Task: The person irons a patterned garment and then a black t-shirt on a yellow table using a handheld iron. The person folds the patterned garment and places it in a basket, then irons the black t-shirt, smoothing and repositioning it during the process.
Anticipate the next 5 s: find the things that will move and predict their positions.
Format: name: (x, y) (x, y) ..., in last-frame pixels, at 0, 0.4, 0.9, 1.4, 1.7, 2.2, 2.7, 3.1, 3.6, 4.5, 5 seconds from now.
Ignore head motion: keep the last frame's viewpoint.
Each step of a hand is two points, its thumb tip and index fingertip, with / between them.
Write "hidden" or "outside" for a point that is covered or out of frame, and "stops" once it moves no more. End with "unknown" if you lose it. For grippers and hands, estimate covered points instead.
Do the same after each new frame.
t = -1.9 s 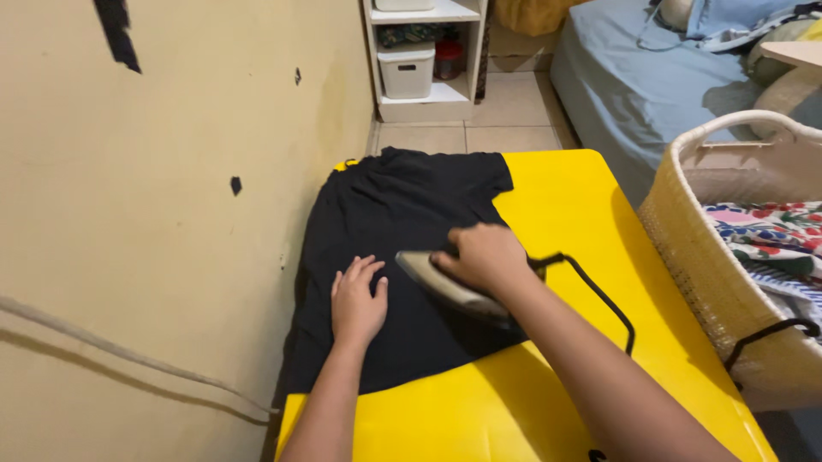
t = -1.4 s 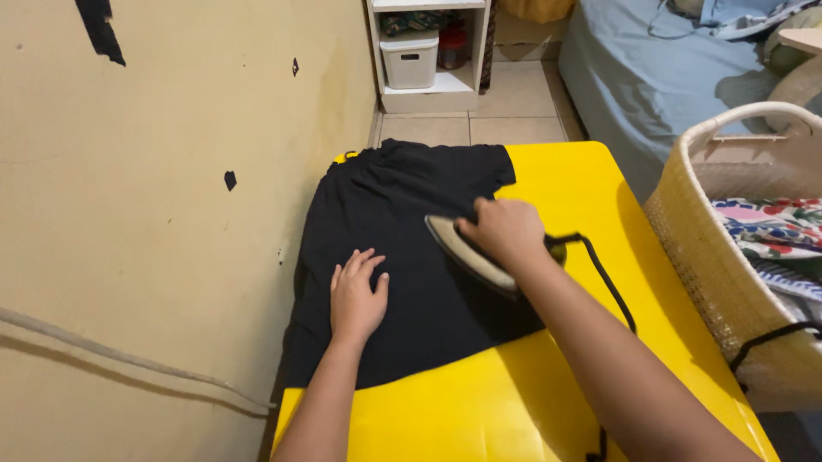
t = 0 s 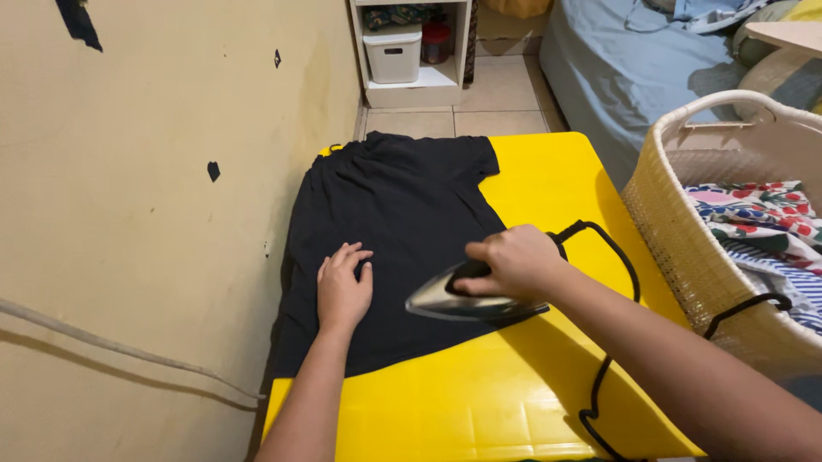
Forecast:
handheld corded iron: (475, 294) (474, 283) (464, 293) (451, 278) (449, 273) (442, 273) (442, 266) (448, 261) (436, 267) (429, 262) (446, 250)
left hand: (367, 265)/(369, 254) (367, 265)/(369, 255) (366, 264)/(367, 256) (365, 264)/(368, 257) (366, 264)/(369, 257) (368, 264)/(369, 257) (364, 262)/(362, 251) (356, 261)/(356, 248) stops
right hand: (462, 289)/(491, 267) (454, 275)/(487, 254) (440, 294)/(461, 267) (430, 269)/(467, 249) (425, 256)/(462, 239) (411, 267)/(443, 245) (415, 249)/(452, 236) (415, 235)/(454, 230) (403, 251)/(437, 233) (401, 247)/(437, 229) (412, 219)/(450, 214)

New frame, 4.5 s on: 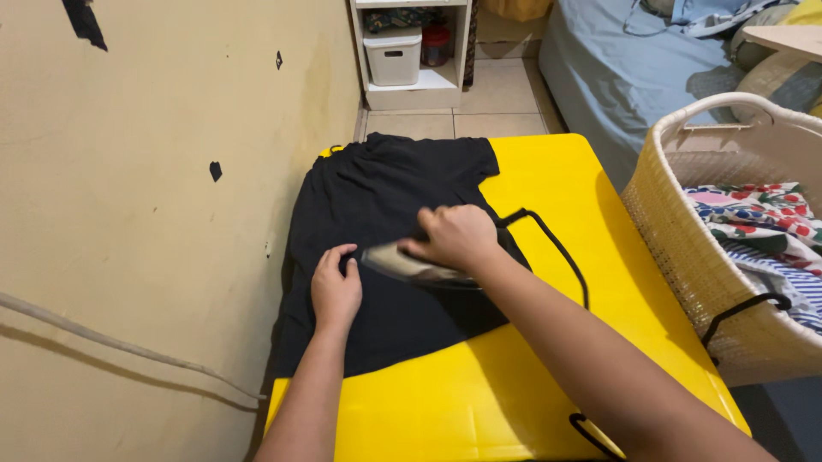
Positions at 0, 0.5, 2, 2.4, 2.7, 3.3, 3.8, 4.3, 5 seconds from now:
handheld corded iron: (430, 262) (447, 250) (434, 262) (433, 262) (444, 261) (413, 292) (410, 294) (400, 309) (392, 295)
left hand: (349, 260)/(351, 248) (352, 260)/(352, 248) (350, 259)/(351, 249) (348, 259)/(350, 250) (349, 261)/(351, 251) (331, 273)/(327, 259) (324, 384)/(319, 366) (309, 391)/(307, 386) (293, 314)/(286, 308)
right hand: (402, 247)/(438, 229) (413, 219)/(451, 215) (406, 251)/(442, 235) (406, 251)/(438, 231) (406, 233)/(445, 227) (388, 290)/(418, 264) (376, 275)/(414, 260) (369, 310)/(401, 279) (360, 284)/(395, 261)

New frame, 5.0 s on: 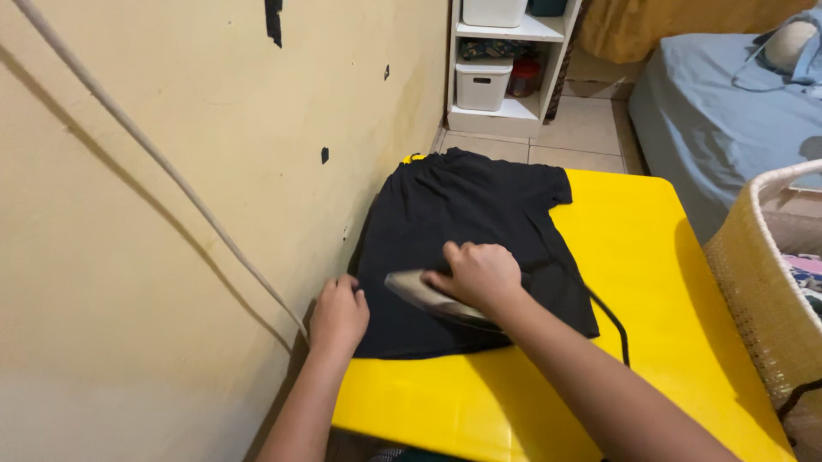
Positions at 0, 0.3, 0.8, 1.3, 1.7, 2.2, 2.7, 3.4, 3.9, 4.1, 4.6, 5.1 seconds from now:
handheld corded iron: (452, 294) (456, 281) (456, 255) (452, 250) (472, 281) (477, 268) (466, 242) (508, 241) (534, 280) (559, 267) (573, 278) (553, 271)
left hand: (358, 293)/(353, 287) (383, 251)/(368, 241) (368, 238)/(366, 250) (365, 239)/(362, 248) (368, 237)/(365, 246) (393, 236)/(397, 224) (390, 239)/(387, 226) (410, 251)/(409, 231) (418, 264)/(418, 242) (417, 263)/(418, 240) (411, 255)/(409, 243) (412, 257)/(415, 241)
right hand: (425, 277)/(460, 263) (428, 259)/(463, 252) (427, 229)/(460, 228) (423, 226)/(455, 223) (445, 262)/(479, 255) (450, 245)/(482, 243) (439, 217)/(469, 216) (482, 210)/(513, 214) (513, 247)/(545, 256) (538, 230)/(570, 241) (555, 240)/(588, 254) (535, 235)/(564, 246)

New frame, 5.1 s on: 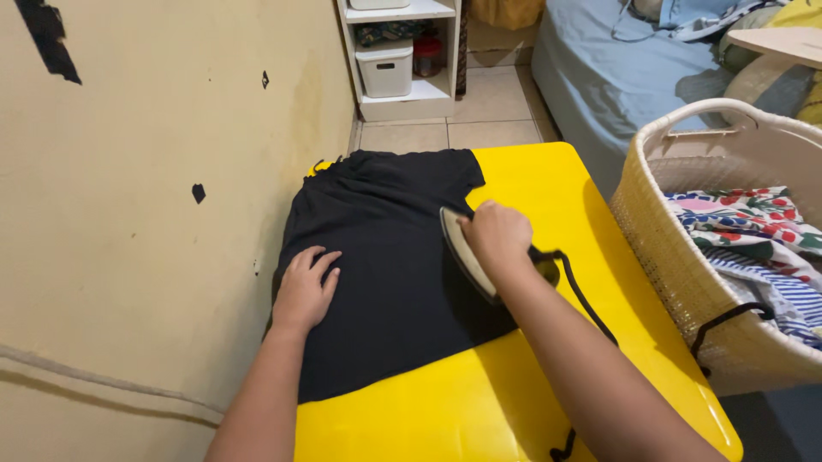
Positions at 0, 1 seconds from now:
handheld corded iron: (482, 254) (576, 298)
left hand: (337, 271)/(337, 253) (443, 364)/(438, 337)
right hand: (457, 221)/(488, 227) (563, 260)/(584, 254)

